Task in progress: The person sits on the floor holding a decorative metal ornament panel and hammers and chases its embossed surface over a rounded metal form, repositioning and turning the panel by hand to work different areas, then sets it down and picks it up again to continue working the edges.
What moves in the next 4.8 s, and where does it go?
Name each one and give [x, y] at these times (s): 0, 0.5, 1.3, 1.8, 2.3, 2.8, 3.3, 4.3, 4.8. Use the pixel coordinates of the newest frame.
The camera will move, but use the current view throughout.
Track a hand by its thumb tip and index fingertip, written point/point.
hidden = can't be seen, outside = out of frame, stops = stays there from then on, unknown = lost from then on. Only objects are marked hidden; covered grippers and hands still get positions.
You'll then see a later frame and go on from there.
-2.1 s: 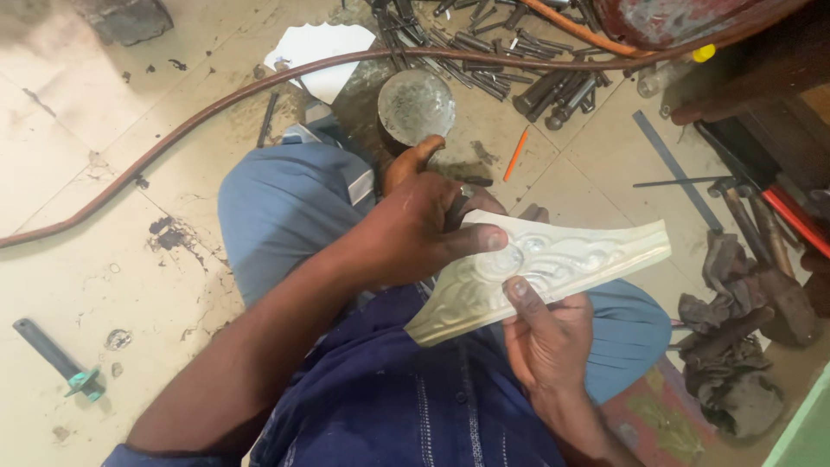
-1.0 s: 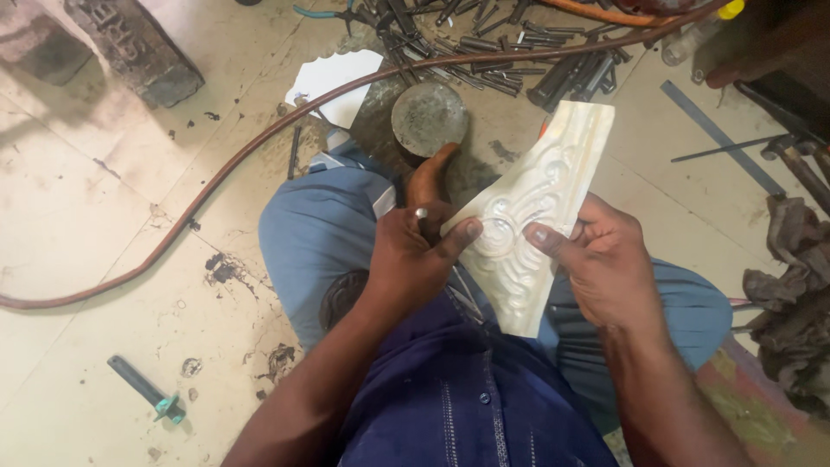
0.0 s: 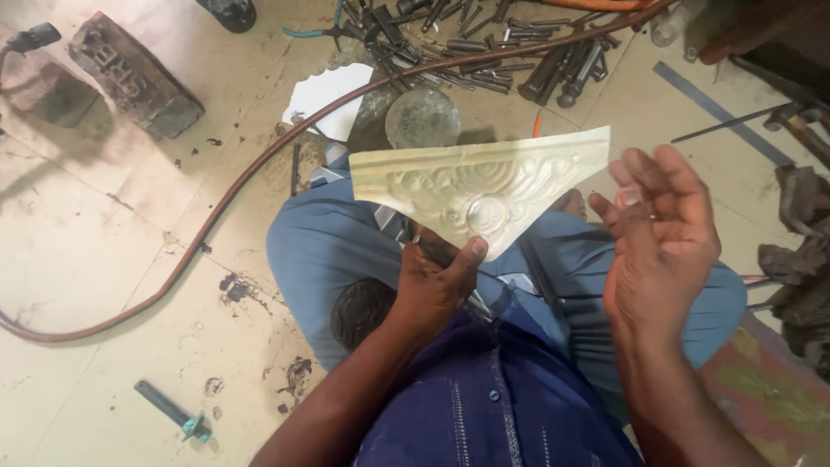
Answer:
embossed triangular metal panel: [486, 188] [498, 188] [502, 203] [498, 228] [496, 230] [505, 196] [511, 249] [546, 298] [549, 301]
small steel chasing punch: [433, 252] [442, 249] [473, 192] [495, 152] [491, 156] [437, 213] [421, 237] [448, 277] [452, 280]
left hand: [482, 244]/[470, 240] [490, 242]/[473, 206] [446, 208]/[452, 148] [493, 173]/[484, 168] [501, 176]/[487, 174] [491, 203]/[456, 147] [472, 258]/[468, 243] [507, 310]/[510, 302] [512, 312]/[515, 309]
right hand: [626, 196]/[657, 155] [588, 199]/[585, 177] [616, 199]/[654, 143] [566, 217]/[555, 211] [566, 234]/[553, 229] [518, 261]/[513, 242] [574, 288]/[576, 277] [602, 260]/[603, 245] [602, 265]/[602, 249]

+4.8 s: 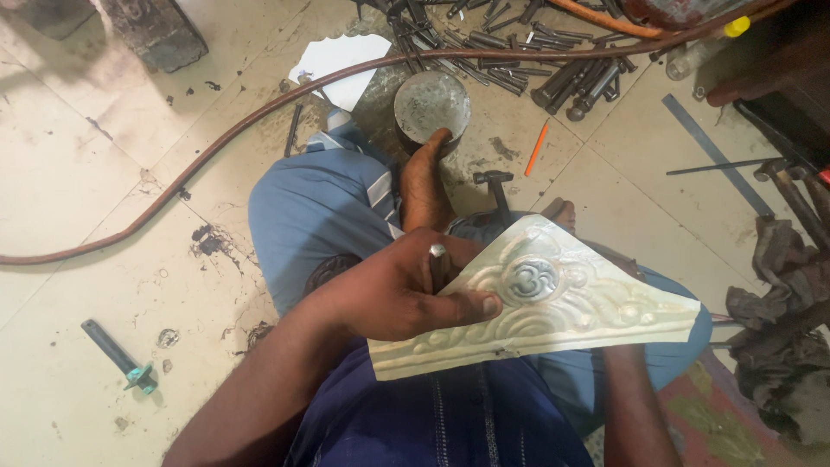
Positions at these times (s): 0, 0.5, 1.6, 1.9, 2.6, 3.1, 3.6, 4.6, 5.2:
embossed triangular metal panel: [534, 304] [528, 295] [522, 298] [522, 297] [521, 300] [518, 299] [512, 289] [515, 292] [517, 293]
left hand: [496, 308]/[497, 307] [492, 297]/[512, 271] [487, 297]/[499, 290] [489, 298]/[501, 290] [487, 299]/[496, 294] [487, 299]/[499, 290] [481, 288]/[493, 274] [488, 291]/[494, 284] [490, 295]/[502, 282]

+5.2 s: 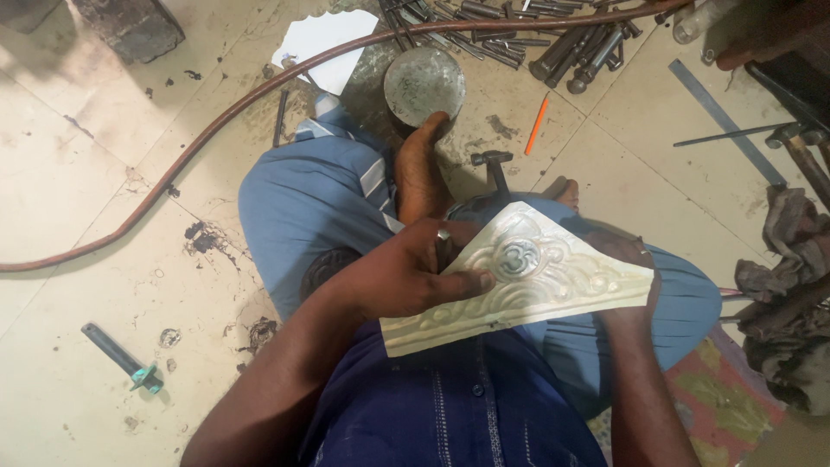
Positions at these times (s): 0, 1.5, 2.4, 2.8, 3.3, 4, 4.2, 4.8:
embossed triangular metal panel: [520, 280] [518, 284] [448, 222] [451, 232] [467, 249] [474, 262] [471, 265] [452, 205]
small steel chasing punch: [444, 246] [444, 262] [394, 218] [400, 227] [403, 252] [420, 259] [423, 261] [389, 217]
orange pencil: [537, 125] [537, 125] [537, 125] [537, 98] [563, 141] [502, 272] [507, 259] [509, 245]
left hand: [492, 283]/[504, 268] [486, 292]/[495, 280] [433, 222]/[438, 221] [435, 232]/[442, 228] [438, 256]/[449, 247] [459, 266]/[466, 257] [455, 271]/[463, 261] [428, 214]/[434, 208]
right hand: [580, 255]/[586, 247] [583, 245]/[591, 240] [567, 182]/[576, 169] [533, 124]/[546, 91] [576, 150]/[586, 116] [498, 266]/[489, 250] [505, 256]/[500, 246] [503, 225]/[497, 208]

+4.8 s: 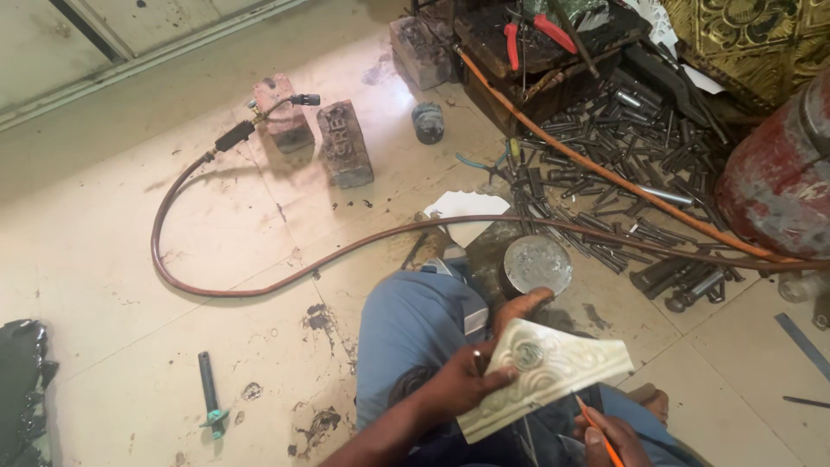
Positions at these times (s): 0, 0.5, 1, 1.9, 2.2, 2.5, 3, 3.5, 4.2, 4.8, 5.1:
embossed triangular metal panel: [538, 372] [519, 348] [532, 364] [498, 306] [524, 315] [529, 327] [581, 364] [655, 399] [594, 348] [592, 354] [582, 359]
small steel chasing punch: [479, 362] [455, 342] [462, 352] [432, 318] [456, 319] [463, 325] [425, 316] [310, 318] [315, 332] [320, 345] [320, 345]
orange pencil: [598, 429] [619, 420] [661, 418] [781, 423] [741, 417] [691, 409] [667, 391] [692, 444] [659, 410] [650, 407] [630, 415]
small black-handled hammer: [599, 377] [598, 374] [629, 392] [722, 375] [719, 379] [727, 395] stops
left hand: [515, 372]/[521, 369] [494, 347]/[501, 336] [503, 365]/[512, 351] [466, 311]/[482, 301] [492, 316]/[509, 305] [501, 329]/[517, 317] [452, 330]/[463, 319] [329, 328]/[325, 321] [379, 298]/[370, 286] [543, 364]/[566, 331] [530, 350]/[551, 308]
right hand: [583, 411]/[578, 392] [597, 409]/[591, 380] [634, 403]/[643, 377] [731, 403]/[751, 396] [738, 395]/[752, 382] [632, 387]/[655, 354] [619, 380]/[612, 356] [662, 417]/[663, 394] [615, 381]/[613, 350] [608, 391]/[605, 363] [596, 389]/[592, 367]

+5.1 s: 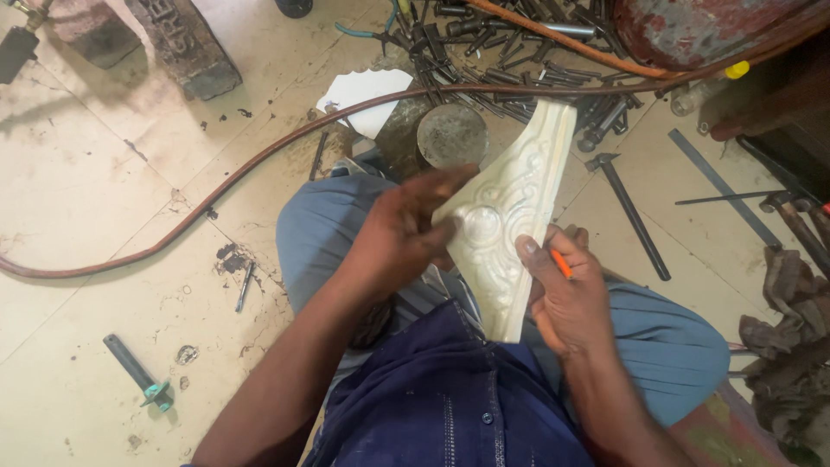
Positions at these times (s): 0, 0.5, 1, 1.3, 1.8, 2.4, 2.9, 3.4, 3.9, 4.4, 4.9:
embossed triangular metal panel: [508, 221] [489, 174] [454, 152] [463, 151] [474, 156] stops
orange pencil: [559, 261] [530, 234] [577, 194] [570, 193] stops
small black-handled hammer: [634, 217] [634, 217] [634, 217] [630, 213] [618, 169] [498, 176] [492, 182] [498, 178] stops
left hand: [456, 227]/[470, 178] [435, 209]/[438, 191] [429, 173]/[415, 157] [452, 179]/[427, 122] [459, 186]/[434, 132] [460, 185]/[433, 136] stops
right hand: [525, 245]/[519, 225] [501, 244]/[498, 231] [577, 232]/[575, 201] [606, 213]/[634, 181] [606, 172]/[617, 166] [511, 201]/[500, 164] [509, 204]/[493, 170] [507, 197]/[495, 162] [499, 191]/[489, 155] stops

